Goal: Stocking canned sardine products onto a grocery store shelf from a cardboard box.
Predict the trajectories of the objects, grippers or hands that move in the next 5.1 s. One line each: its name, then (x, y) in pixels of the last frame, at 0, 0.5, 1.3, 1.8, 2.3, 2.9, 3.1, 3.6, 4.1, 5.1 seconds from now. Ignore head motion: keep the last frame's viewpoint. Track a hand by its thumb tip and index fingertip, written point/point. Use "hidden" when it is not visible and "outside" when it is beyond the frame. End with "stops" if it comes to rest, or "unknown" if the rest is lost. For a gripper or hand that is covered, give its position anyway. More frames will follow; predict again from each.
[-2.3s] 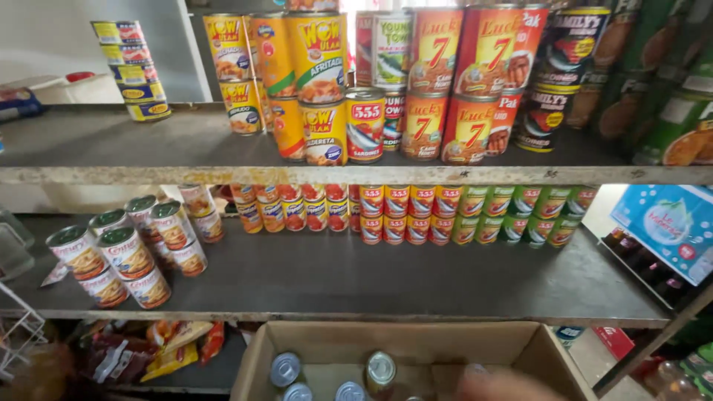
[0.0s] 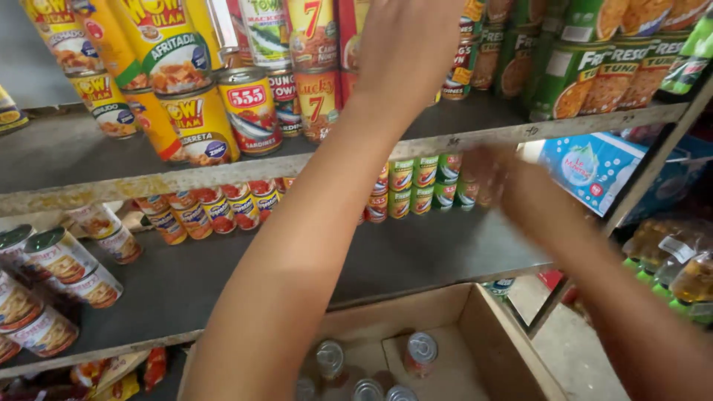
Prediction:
red Young's Town sardine can: hidden hidden hidden (523, 76) (544, 324) outside outside stops
dark green Young's Town sardine can: hidden hidden hidden hidden hidden hidden hidden (441, 58) (456, 73) (508, 127)
right hand: (493, 174)/(478, 158) (451, 20)/outside (472, 24)/(488, 6) (504, 107)/(565, 44) (529, 345)/(543, 283) outside outside/(452, 382) (515, 58)/(514, 30) (464, 76)/(464, 26) (549, 142)/(600, 91)

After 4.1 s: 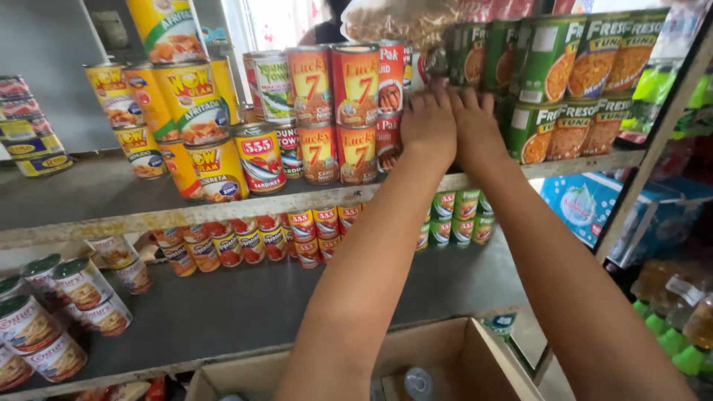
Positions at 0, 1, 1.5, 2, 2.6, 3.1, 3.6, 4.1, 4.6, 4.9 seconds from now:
dark green Young's Town sardine can: (423, 131) (447, 183) outside outside outside outside outside outside outside outside
red Young's Town sardine can with green stripe: hidden (547, 169) (394, 390) outside (412, 387) outside outside (409, 400) stops
left hand: (443, 112)/(433, 83) (460, 209)/(499, 159) outside/(325, 358) outside outside/(343, 389) outside outside/(338, 396) outside outside/(341, 396) (311, 394)/(351, 400)
right hand: (446, 128)/(444, 87) (500, 193)/(535, 152) outside/(392, 349) outside (428, 371)/(413, 361) (425, 371)/(396, 376) (419, 384)/(393, 380) (425, 366)/(400, 373) (421, 388)/(397, 387) (425, 387)/(406, 384)

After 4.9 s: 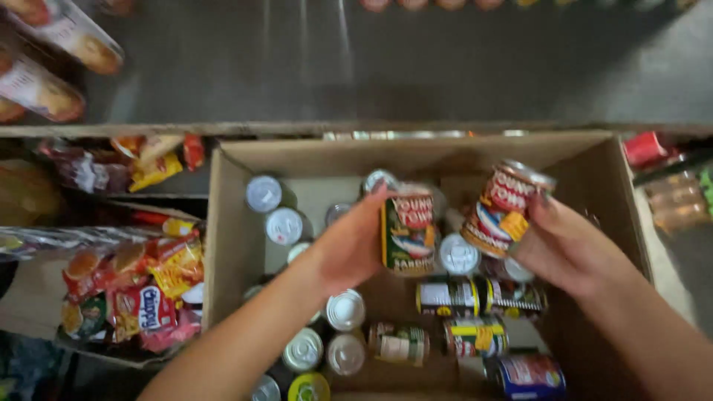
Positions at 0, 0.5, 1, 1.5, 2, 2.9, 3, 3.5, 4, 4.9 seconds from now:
dark green Young's Town sardine can: (409, 232) (409, 236) (414, 248) (412, 244) (412, 245) (411, 233) (412, 236) (412, 238) (418, 245) (432, 272)
red Young's Town sardine can with green stripe: (507, 209) (508, 197) (510, 195) (508, 198) (509, 200) (506, 200) (497, 200) (499, 217) (502, 210) (493, 208)
left hand: (381, 181)/(427, 192) (400, 201)/(430, 203) (414, 218)/(433, 210) (406, 209)/(430, 205) (400, 202)/(432, 210) (398, 199)/(426, 199) (402, 205)/(425, 201) (406, 213)/(420, 196) (408, 210)/(437, 210) (446, 272)/(451, 231)
right hand: (544, 196)/(499, 184) (548, 194)/(503, 172) (552, 191)/(510, 169) (551, 184)/(497, 168) (549, 185)/(497, 167) (535, 198)/(491, 178) (532, 196)/(492, 173) (523, 212)/(475, 196) (530, 193)/(488, 182) (539, 200)/(485, 169)

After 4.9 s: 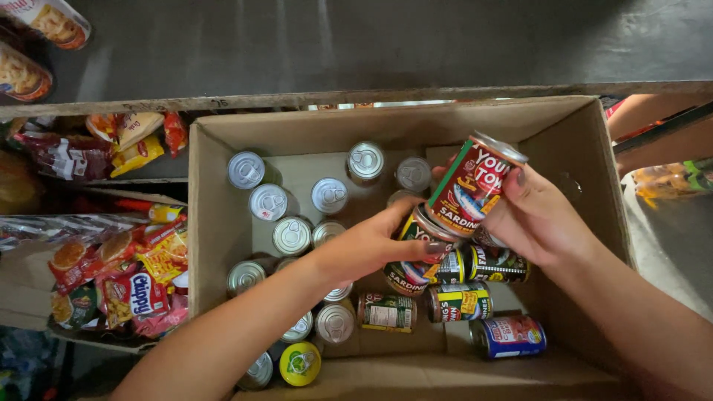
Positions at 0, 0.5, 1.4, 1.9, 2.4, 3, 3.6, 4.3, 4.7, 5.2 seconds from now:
dark green Young's Town sardine can: (419, 253) (422, 258) (425, 256) (402, 204) (350, 86) (326, 27) (310, 12) outside outside outside
red Young's Town sardine can with green stripe: (476, 185) (470, 190) (462, 189) (411, 101) outside outside outside outside outside outside
left hand: (431, 251)/(436, 212) (437, 252)/(444, 216) (433, 236)/(449, 200) (394, 174)/(408, 122) (332, 49)/outside (325, 14)/outside (315, 3)/outside outside outside outside
right hand: (519, 174)/(467, 146) (515, 179)/(461, 151) (519, 187)/(468, 141) (466, 185)/(439, 134) (344, 118)/(354, 46) (315, 41)/outside (317, 29)/outside outside outside outside

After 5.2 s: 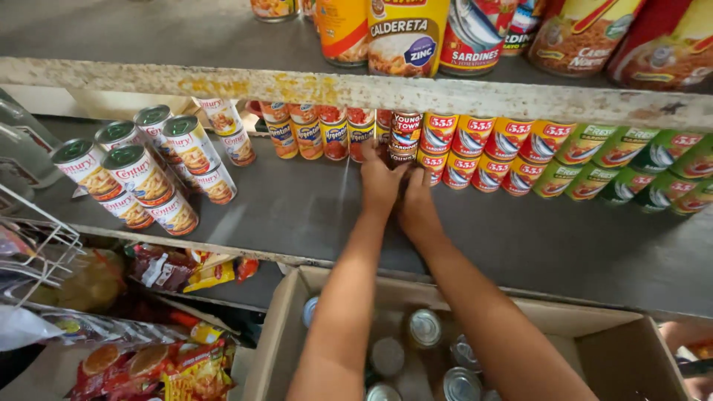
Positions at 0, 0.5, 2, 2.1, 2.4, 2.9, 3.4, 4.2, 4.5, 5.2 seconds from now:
black Family's Brand sardine can: outside outside outside outside outside outside outside outside (459, 400) (438, 382)
left hand: (409, 159)/(377, 137) (402, 255)/(384, 216) outside/(487, 370) outside/(483, 363) outside outside outside outside (454, 400)/(473, 373) (439, 377)/(451, 336)
right hand: (395, 188)/(405, 168) (436, 201)/(446, 183) outside outside outside outside outside outside outside outside

